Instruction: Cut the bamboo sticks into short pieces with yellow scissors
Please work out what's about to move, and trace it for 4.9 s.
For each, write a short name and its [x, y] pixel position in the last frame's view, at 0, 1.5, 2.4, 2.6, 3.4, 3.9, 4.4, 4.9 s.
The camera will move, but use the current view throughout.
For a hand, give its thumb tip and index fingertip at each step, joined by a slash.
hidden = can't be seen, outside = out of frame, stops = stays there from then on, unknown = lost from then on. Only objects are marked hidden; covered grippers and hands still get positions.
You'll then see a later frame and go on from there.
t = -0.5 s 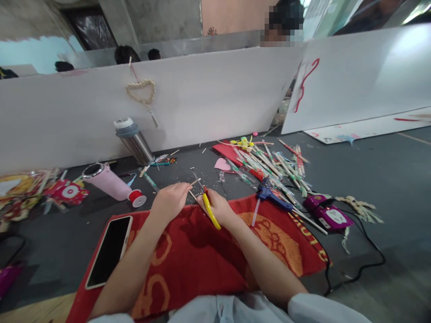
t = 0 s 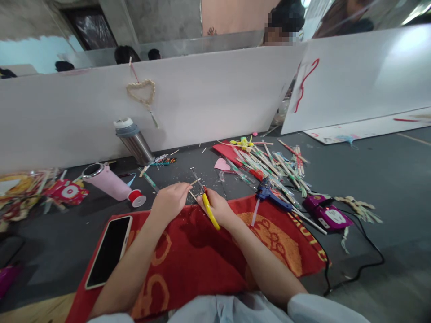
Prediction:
right hand: [195, 199]/[202, 201] [196, 199]/[206, 199] [197, 200]/[207, 199] [197, 199]/[206, 200] [196, 202]/[206, 189] [195, 201]/[205, 192] [196, 198]/[205, 198] [198, 198]/[207, 198]

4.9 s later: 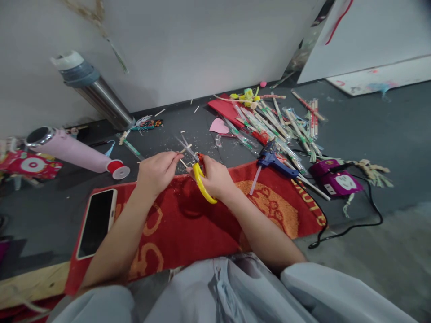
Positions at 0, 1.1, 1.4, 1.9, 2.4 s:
yellow-handled scissors: [197, 170] [197, 169] [197, 168] [197, 169] [204, 164]
left hand: [180, 157]/[179, 158] [179, 157]/[179, 157] [176, 158]/[180, 159] [177, 159]/[180, 159] [188, 162]/[182, 167]
right hand: [186, 169]/[198, 168] [185, 169]/[198, 165] [182, 172]/[195, 166] [185, 170]/[198, 166] [192, 162]/[201, 165]

